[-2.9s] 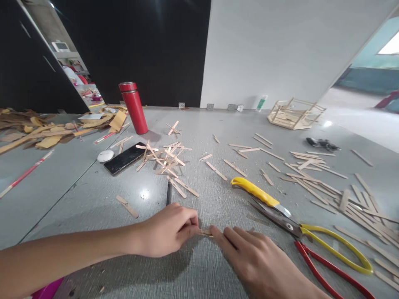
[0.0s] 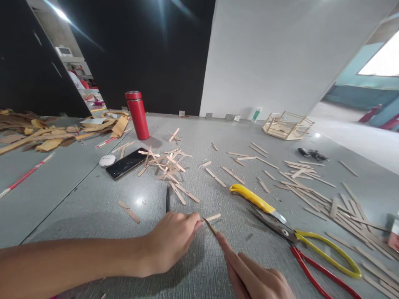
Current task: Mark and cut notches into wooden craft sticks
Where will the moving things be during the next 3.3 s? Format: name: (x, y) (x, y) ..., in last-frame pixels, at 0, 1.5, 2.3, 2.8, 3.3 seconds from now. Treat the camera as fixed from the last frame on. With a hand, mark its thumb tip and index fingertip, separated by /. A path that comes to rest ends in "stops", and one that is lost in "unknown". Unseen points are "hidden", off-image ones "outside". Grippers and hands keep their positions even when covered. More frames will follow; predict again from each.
left hand: (200, 221)/(194, 236) (201, 232)/(195, 228) (200, 222)/(195, 235) (199, 223)/(195, 232) (201, 235)/(200, 222)

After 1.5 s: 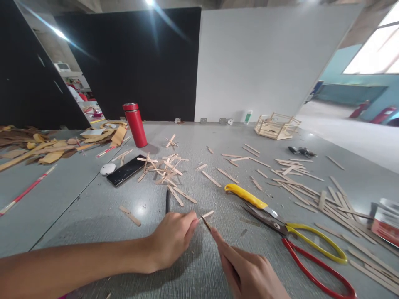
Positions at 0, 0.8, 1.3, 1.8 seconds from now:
left hand: (199, 231)/(194, 228) (197, 221)/(194, 233) (197, 223)/(194, 231) (200, 234)/(199, 222)

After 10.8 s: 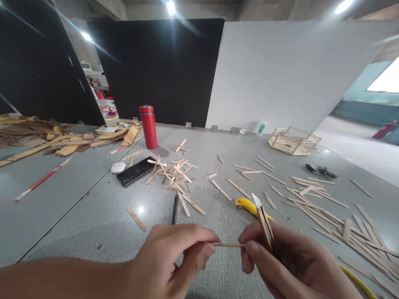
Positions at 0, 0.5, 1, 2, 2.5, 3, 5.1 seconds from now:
notched wooden craft stick: (224, 245) (219, 243) (219, 241) (200, 247) (200, 248) (200, 250) (225, 267)
left hand: (210, 243)/(220, 249) (212, 248)/(218, 247) (215, 246)/(219, 247) (200, 248)/(186, 255) (196, 247)/(187, 256) (194, 247)/(185, 258) (202, 284)/(223, 277)

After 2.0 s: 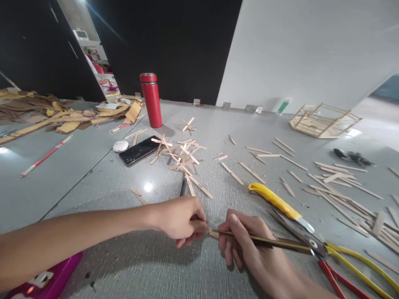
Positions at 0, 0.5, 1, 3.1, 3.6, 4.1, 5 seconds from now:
notched wooden craft stick: (209, 232) (209, 233) (209, 235) (249, 270) (230, 226) (221, 228) (207, 245)
slim black and gold craft knife: (262, 242) (262, 245) (255, 239) hidden hidden (306, 250) (250, 225)
left hand: (209, 232)/(194, 239) (205, 230)/(194, 240) (203, 230)/(192, 242) (218, 287)/(246, 282) (227, 228)/(217, 233) (224, 231)/(212, 246) (204, 233)/(198, 230)
right hand: (226, 215)/(224, 242) (223, 216)/(224, 246) (217, 216)/(224, 248) unknown

